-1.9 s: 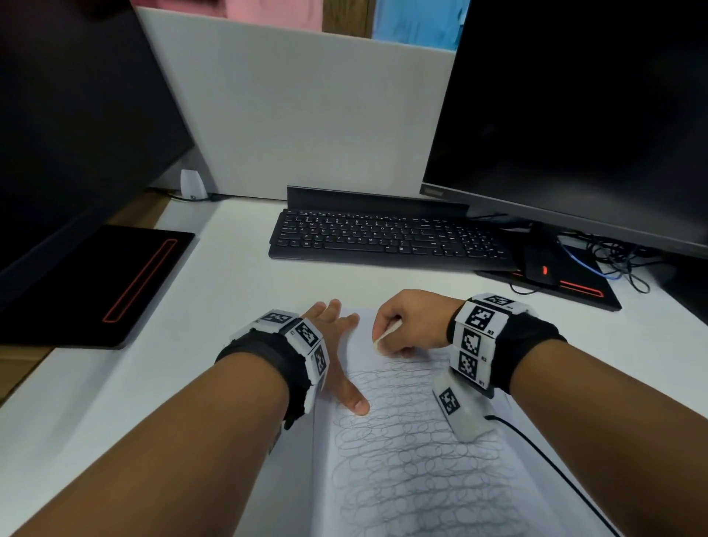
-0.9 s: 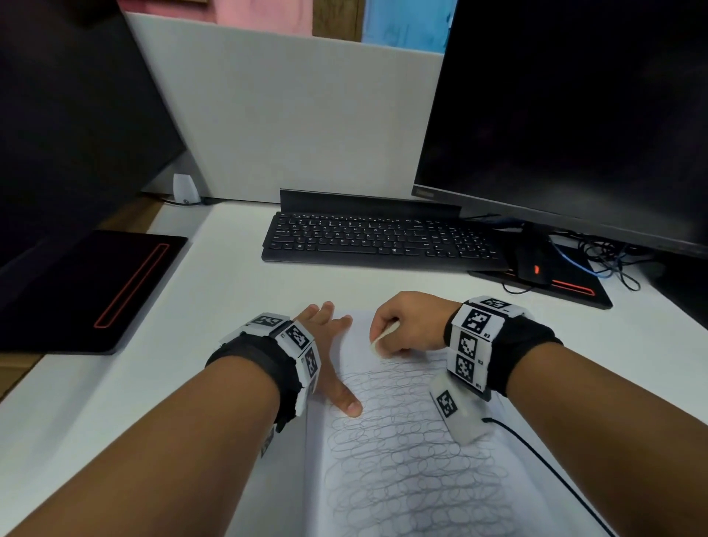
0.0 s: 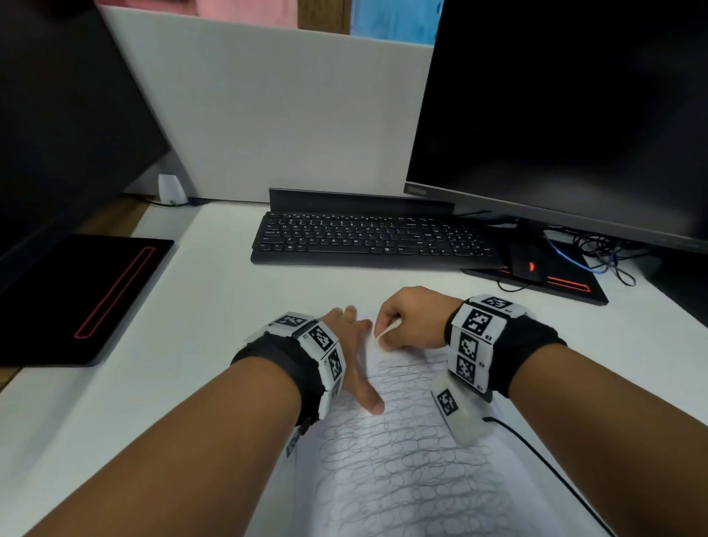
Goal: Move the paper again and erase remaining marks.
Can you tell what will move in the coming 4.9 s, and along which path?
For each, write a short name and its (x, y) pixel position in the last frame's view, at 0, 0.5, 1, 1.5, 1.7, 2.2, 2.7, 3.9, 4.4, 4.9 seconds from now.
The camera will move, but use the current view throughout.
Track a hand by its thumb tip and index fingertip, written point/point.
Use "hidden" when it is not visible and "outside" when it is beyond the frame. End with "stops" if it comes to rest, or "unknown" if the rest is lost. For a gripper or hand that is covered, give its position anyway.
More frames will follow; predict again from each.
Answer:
white eraser: (388, 330) (387, 337) (388, 345) (387, 349) (390, 349) (394, 348) (399, 339) (406, 339) (410, 343) (413, 342)
right hand: (377, 345)/(376, 341) (376, 353)/(373, 348) (377, 358)/(375, 353) (376, 364)/(374, 359) (378, 363)/(374, 357) (382, 363)/(379, 358) (386, 353)/(385, 349) (393, 357)/(392, 352) (399, 362)/(396, 355) (402, 360)/(399, 354)

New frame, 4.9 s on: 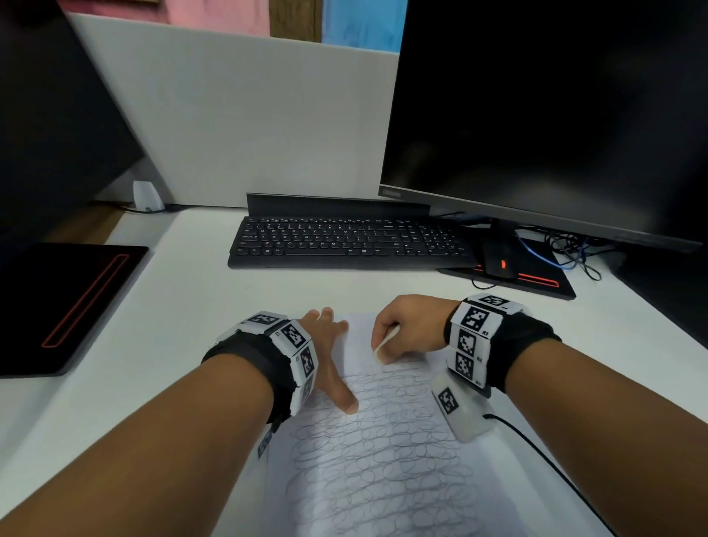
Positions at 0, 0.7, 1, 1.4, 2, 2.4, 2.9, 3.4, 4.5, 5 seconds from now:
white eraser: (387, 340) (394, 330) (393, 333) (390, 347) (392, 348) (397, 331) (402, 334) (401, 347) (407, 343) (406, 349)
left hand: (353, 406)/(348, 318) (352, 406)/(347, 322) (395, 405)/(386, 319) (396, 407)/(387, 320) (395, 410)/(389, 326) (394, 407)/(385, 323) (394, 407)/(382, 319) stops
right hand: (377, 358)/(374, 353) (381, 343)/(381, 341) (383, 341)/(380, 338) (385, 357)/(381, 355) (384, 362)/(381, 358) (388, 345)/(385, 340) (392, 350)/(389, 344) (393, 361)/(389, 357) (402, 360)/(398, 356) (401, 363)/(396, 359)

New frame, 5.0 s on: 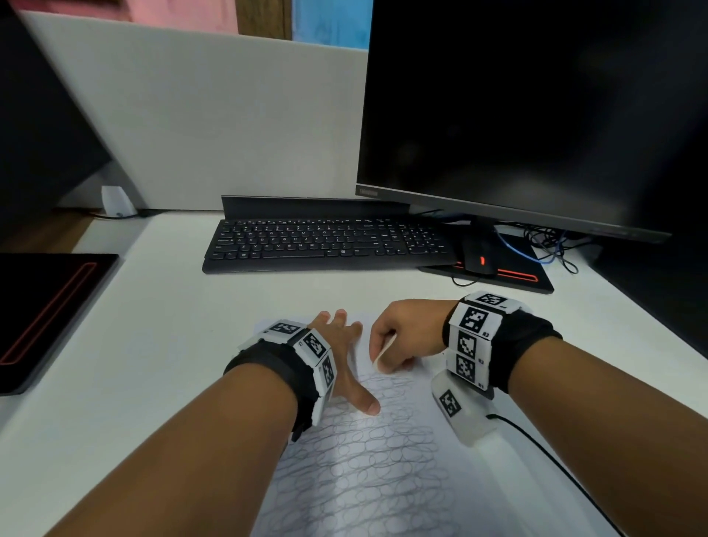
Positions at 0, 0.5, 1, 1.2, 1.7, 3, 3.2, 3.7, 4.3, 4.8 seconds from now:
white eraser: (385, 350) (386, 339) (389, 329) (389, 329) (392, 337) (391, 346) (395, 332) (397, 333) (394, 341) (396, 332)
left hand: (373, 410)/(360, 320) (373, 410)/(360, 320) (379, 412)/(365, 320) (392, 409)/(373, 324) (387, 411)/(380, 325) stops
right hand: (379, 364)/(374, 360) (380, 356)/(375, 352) (385, 340)/(379, 337) (387, 340)/(380, 338) (387, 352)/(384, 348) (388, 361)/(384, 357) (391, 349)/(389, 346) (393, 350)/(390, 346) (392, 359)/(387, 355) (392, 350)/(388, 345)

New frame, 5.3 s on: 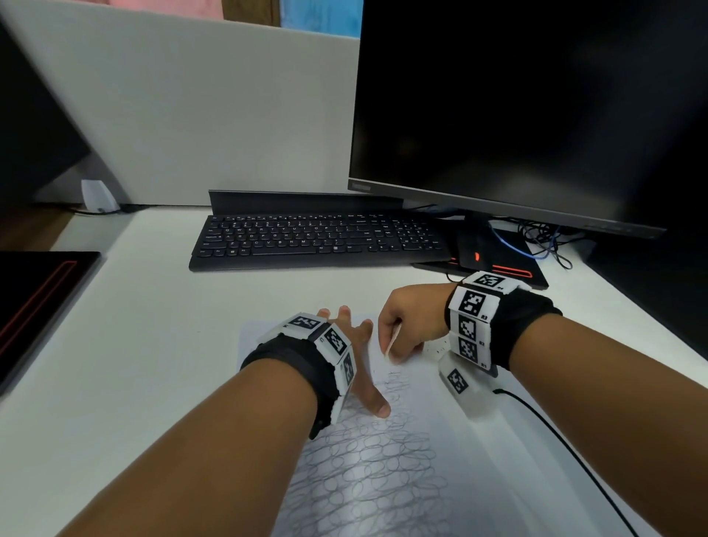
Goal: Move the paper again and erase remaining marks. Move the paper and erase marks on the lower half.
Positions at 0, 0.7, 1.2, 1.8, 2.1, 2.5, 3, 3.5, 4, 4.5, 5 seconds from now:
white eraser: (393, 340) (395, 336) (394, 341) (395, 337) (397, 339) (399, 355) (402, 354) (402, 346) (394, 348) (390, 338) (296, 360)
left hand: (382, 413)/(369, 320) (387, 411)/(371, 317) (399, 429)/(386, 325) (400, 430)/(388, 323) (402, 429)/(387, 323) (401, 429)/(386, 323) (399, 426)/(386, 321) (402, 426)/(386, 322) (404, 432)/(387, 321) (246, 432)/(256, 328) (250, 441)/(257, 326)
right hand: (392, 357)/(385, 353) (392, 352)/(388, 350) (393, 358)/(389, 355) (393, 354)/(389, 351) (397, 355)/(391, 353) (400, 369)/(393, 366) (400, 368)/(395, 365) (401, 361)/(396, 360) (398, 354)/(395, 350) (394, 338)/(407, 341) (291, 337)/(272, 351)

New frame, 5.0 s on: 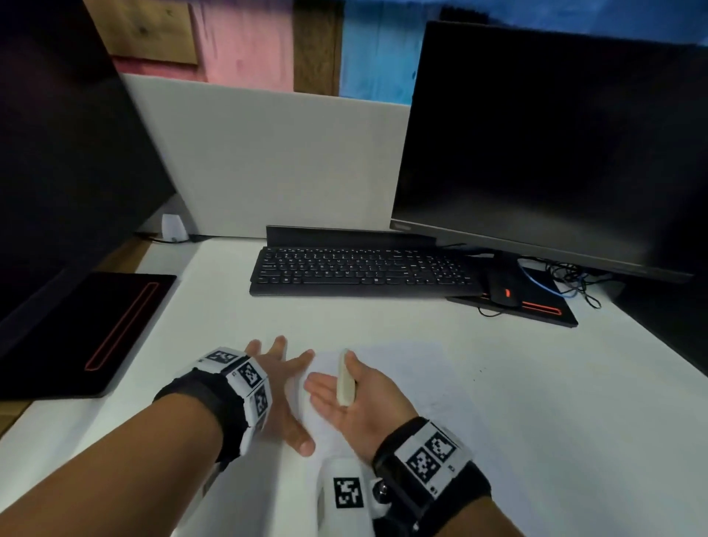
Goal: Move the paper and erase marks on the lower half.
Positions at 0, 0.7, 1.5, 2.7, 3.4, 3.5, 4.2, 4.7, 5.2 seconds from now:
white eraser: (346, 379) (444, 356) (393, 361) hidden (319, 405) (319, 404) (324, 398) (330, 413) (329, 416)
left hand: (307, 449)/(309, 346) (307, 443)/(316, 344) (311, 444)/(316, 344) (313, 460)/(324, 345) (325, 473)/(330, 355) (316, 466)/(331, 352) (312, 462)/(333, 351) (318, 471)/(332, 350) (319, 468)/(343, 356)
right hand: (344, 357)/(324, 369) (449, 337)/(436, 337) (400, 341)/(385, 348) (316, 393)/(338, 407) (307, 397)/(327, 401) (306, 412)/(324, 414) (315, 397)/(335, 399) (320, 404)/(340, 405) (322, 408)/(339, 407)

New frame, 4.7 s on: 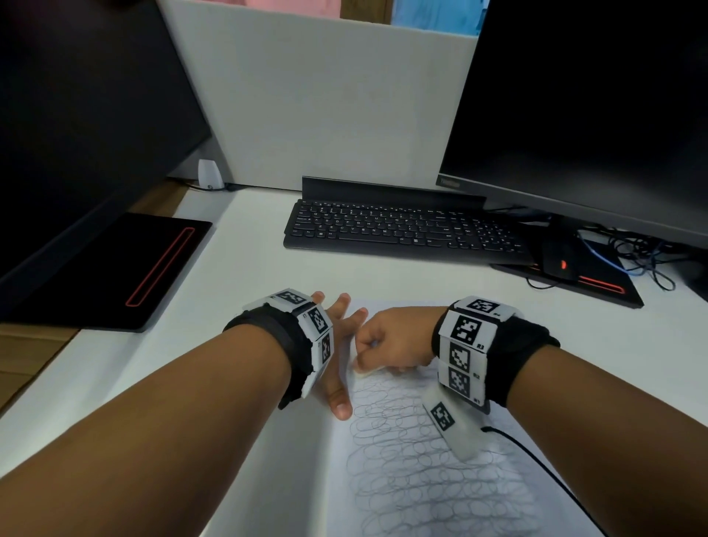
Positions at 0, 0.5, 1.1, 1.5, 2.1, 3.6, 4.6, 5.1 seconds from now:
white eraser: (362, 371) (361, 373) (365, 369) (371, 356) (373, 369) (385, 362) (392, 347) (396, 348)
left hand: (347, 426)/(365, 309) (347, 423)/(377, 316) (342, 417)/(374, 315) (343, 415)/(371, 312) (343, 415)/(369, 309) (344, 417)/(370, 309) (382, 418)/(398, 313) (382, 418)/(396, 312)
right hand: (352, 360)/(373, 364) (354, 365)/(372, 366) (355, 362)/(375, 361) (364, 354)/(381, 356) (367, 363)/(385, 363) (379, 359)/(398, 361) (385, 343)/(403, 349) (388, 346)/(404, 351)

